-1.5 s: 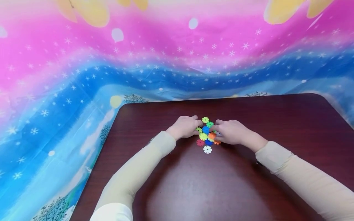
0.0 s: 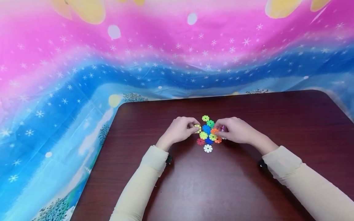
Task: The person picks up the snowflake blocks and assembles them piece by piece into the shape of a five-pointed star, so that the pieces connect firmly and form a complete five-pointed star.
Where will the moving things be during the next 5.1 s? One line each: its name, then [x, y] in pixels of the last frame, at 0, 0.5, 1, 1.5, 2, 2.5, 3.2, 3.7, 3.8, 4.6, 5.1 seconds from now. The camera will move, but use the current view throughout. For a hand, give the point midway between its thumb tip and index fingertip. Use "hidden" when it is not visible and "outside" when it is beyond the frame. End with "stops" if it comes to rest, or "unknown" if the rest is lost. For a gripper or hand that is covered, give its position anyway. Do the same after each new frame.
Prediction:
yellow snowflake block: [198, 128] [204, 130] [205, 130] [203, 127] [202, 126] [203, 126] [206, 127] [206, 128] [206, 128] [187, 126] [180, 131]
orange snowflake block: [215, 131] [212, 129] [211, 128] [209, 125] [207, 123] [209, 123] [210, 123] [211, 124] [211, 124] [193, 124] [185, 129]
white snowflake block: [219, 132] [219, 132] [219, 132] [219, 132] [219, 131] [216, 128] [212, 129] [212, 129] [212, 129] [193, 129] [184, 133]
left hand: [202, 128] [207, 129] [209, 129] [206, 126] [204, 125] [205, 125] [208, 125] [208, 126] [208, 126] [190, 125] [182, 130]

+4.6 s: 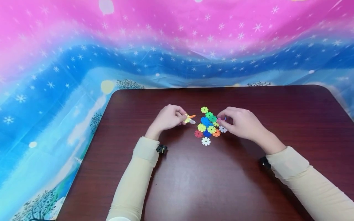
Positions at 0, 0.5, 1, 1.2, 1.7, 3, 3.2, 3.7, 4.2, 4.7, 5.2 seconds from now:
yellow snowflake block: [187, 119] [178, 124] [175, 124] [175, 124] [175, 124] [175, 124] hidden hidden hidden hidden hidden
orange snowflake block: [192, 117] [183, 122] stops
white snowflake block: [192, 122] [182, 126] stops
white snowflake block: [223, 129] [223, 129] [225, 128] [226, 127] [226, 126] [221, 124] [219, 124] [215, 124] [212, 123] [204, 112] [199, 109]
red snowflake block: [199, 134] [199, 134] [199, 134] [199, 134] [199, 133] [203, 132] [207, 127] [207, 125] [206, 124] [198, 114] [195, 112]
left hand: [190, 118] [180, 122] [182, 113] [194, 122] [199, 136] [205, 133] [208, 127] [210, 124] [210, 122] [200, 111] [196, 110]
right hand: [220, 122] [224, 131] [225, 129] [226, 129] [226, 127] [221, 126] [220, 126] [218, 127] [215, 126] [210, 136] [209, 143]

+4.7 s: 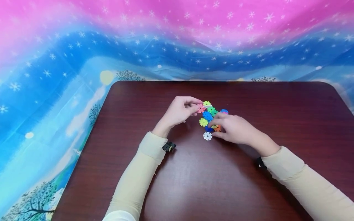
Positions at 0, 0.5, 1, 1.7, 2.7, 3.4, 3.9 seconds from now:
white snowflake block: [207, 107] [202, 104] [208, 105] [211, 107] [207, 104] [187, 130] [185, 129]
red snowflake block: [201, 109] [198, 107] [202, 110] [205, 112] [201, 108] [180, 129] [176, 127]
white snowflake block: [207, 136] [209, 137] [212, 125] [213, 114] [208, 110] [184, 134] [181, 132]
left hand: [204, 106] [199, 105] [203, 108] [207, 110] [203, 106] [185, 125] [184, 123]
right hand: [213, 132] [211, 139] [214, 126] [217, 116] [214, 114] [216, 126] [217, 125]

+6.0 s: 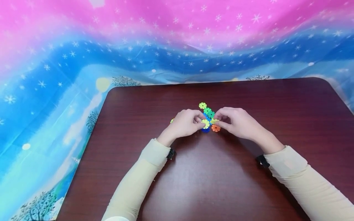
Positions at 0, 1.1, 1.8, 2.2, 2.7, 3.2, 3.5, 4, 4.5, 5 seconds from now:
yellow snowflake block: [215, 121] [213, 119] [210, 114] [210, 113] [211, 114] [213, 115] [212, 117] [204, 118] [190, 133] [186, 133]
yellow snowflake block: [205, 124] [207, 121] [204, 116] [204, 116] [205, 118] [206, 120] [206, 120] [198, 122] [184, 134] [179, 136]
pink snowflake block: hidden hidden [222, 116] [225, 117] [220, 118] [214, 120] [213, 120] [205, 124] [189, 137] [186, 138]
left hand: [207, 123] [208, 120] [203, 115] [203, 115] [205, 117] [206, 118] [206, 119] [198, 121] [184, 132] [182, 127]
right hand: [217, 123] [215, 122] [222, 118] [224, 118] [222, 120] [216, 124] [214, 124] [214, 123] [218, 128] [219, 128]

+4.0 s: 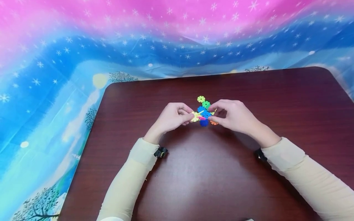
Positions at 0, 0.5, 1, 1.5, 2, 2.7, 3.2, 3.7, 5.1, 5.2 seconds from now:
yellow snowflake block: [201, 112] [187, 127] [182, 128] stops
yellow snowflake block: [195, 117] [181, 128] [176, 131] stops
pink snowflake block: [202, 118] [187, 131] [182, 133] stops
yellow snowflake block: [198, 117] [198, 117] [198, 117] [198, 117] [200, 117] [203, 117] [206, 116] [205, 116] [191, 107] [190, 107]
orange snowflake block: [213, 122] [213, 122] [216, 121] [218, 118] [222, 116] [220, 114] [216, 114] [214, 114] [197, 104] [197, 104]
left hand: [196, 116] [182, 127] [180, 122] [192, 116] [201, 120] [205, 117] [207, 116] [206, 115] [192, 106] [191, 106]
right hand: [212, 117] [216, 121] [217, 122] [220, 119] [223, 118] [222, 116] [218, 117] [217, 116] [209, 124] [208, 126]

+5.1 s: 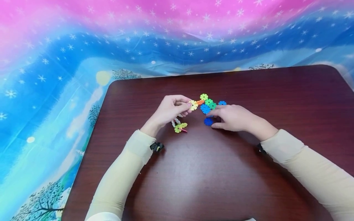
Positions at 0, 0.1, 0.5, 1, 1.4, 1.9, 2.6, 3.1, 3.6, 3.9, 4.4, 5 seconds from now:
yellow snowflake block: [194, 105] [193, 105] [194, 105] [200, 109] [204, 110] [204, 112] [190, 116] [186, 119] hidden hidden hidden hidden
orange snowflake block: [200, 102] [200, 102] [200, 102] [206, 105] [210, 106] [210, 107] [195, 115] [191, 114] hidden hidden hidden hidden
dark blue snowflake block: [209, 122] [209, 122] [212, 125] [213, 112] [211, 111] [211, 112] [194, 119] [192, 119] [192, 120] hidden hidden hidden
blue snowflake block: [222, 103] [222, 103] [222, 103] [222, 103] [222, 103] [222, 103] [222, 103] [223, 104] [228, 107] [230, 108] [231, 108] [227, 109]
left hand: [195, 104] [194, 104] [195, 104] [201, 109] [204, 110] [205, 112] [190, 115] [189, 113] [197, 108] [205, 112] [209, 112] [210, 113]
right hand: [212, 123] [210, 124] [214, 127] [216, 113] [216, 114] [214, 115] [228, 108] [225, 107] [228, 109] stops

